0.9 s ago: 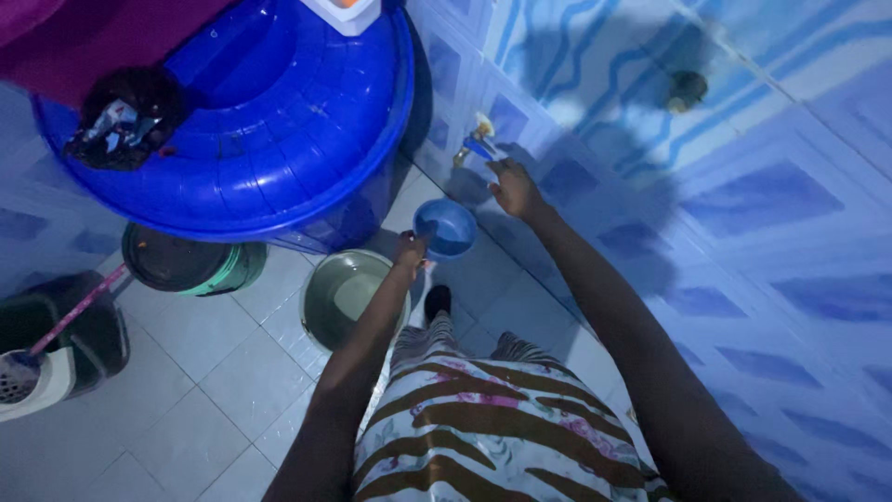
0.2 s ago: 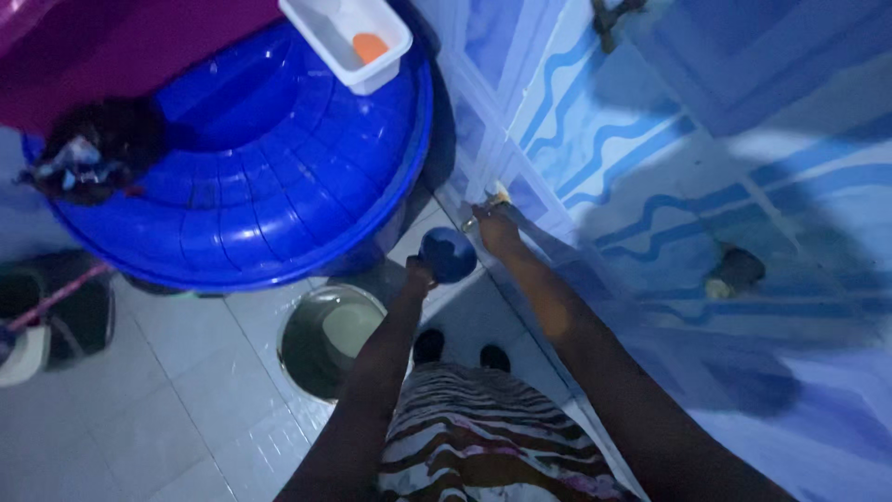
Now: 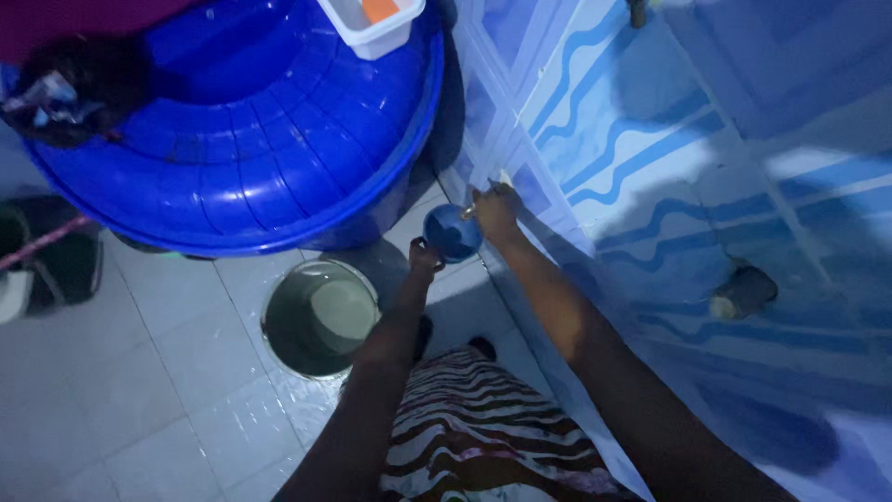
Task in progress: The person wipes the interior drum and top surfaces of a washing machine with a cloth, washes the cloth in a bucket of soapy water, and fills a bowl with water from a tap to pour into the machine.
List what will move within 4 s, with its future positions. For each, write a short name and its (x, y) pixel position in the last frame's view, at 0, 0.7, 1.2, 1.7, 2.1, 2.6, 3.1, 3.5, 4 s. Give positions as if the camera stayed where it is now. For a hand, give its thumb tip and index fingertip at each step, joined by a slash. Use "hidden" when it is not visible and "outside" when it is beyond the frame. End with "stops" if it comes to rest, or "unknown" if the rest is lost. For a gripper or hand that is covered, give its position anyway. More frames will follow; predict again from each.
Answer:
small blue plastic bowl: (452, 233) (454, 230) (454, 226) (455, 228) (454, 232) (447, 237) (459, 238) (452, 245) (423, 268)
blue tap lever handle: hidden (470, 204) (467, 208) (467, 208) (467, 208) (466, 208) (484, 210) stops
left hand: (444, 229)/(426, 216) (446, 226)/(430, 215) (448, 235)/(428, 219) (449, 236)/(427, 220) (451, 235)/(428, 219) (444, 234)/(424, 227) (454, 237)/(430, 222) (444, 233)/(417, 229) (407, 289)/(392, 272)
right hand: (475, 198)/(475, 193) (455, 196)/(477, 188) (474, 208)/(470, 211) (481, 217)/(472, 214) (479, 225)/(467, 224) (455, 204)/(449, 200) (487, 208)/(481, 216) (505, 223)/(501, 226) (443, 259)/(446, 242)

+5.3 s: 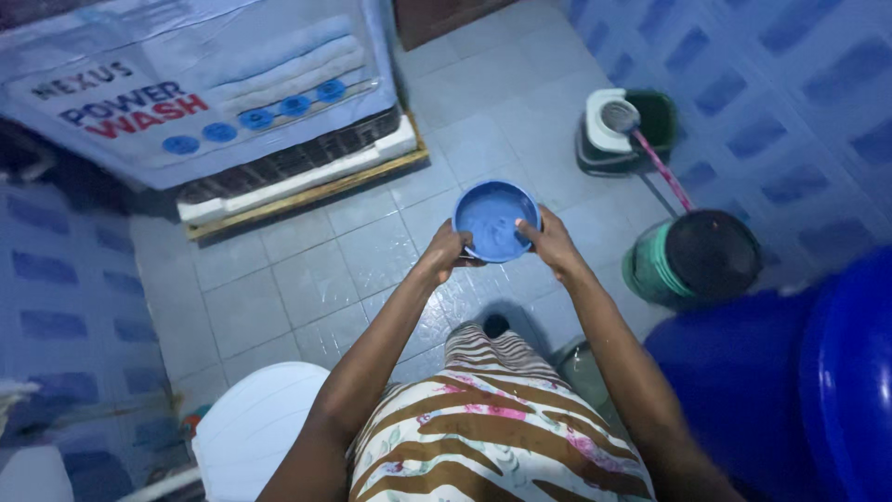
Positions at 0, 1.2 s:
small blue plastic bowl: (496, 222) outside
left hand: (473, 240)/(471, 225) outside
right hand: (517, 224)/(519, 207) outside

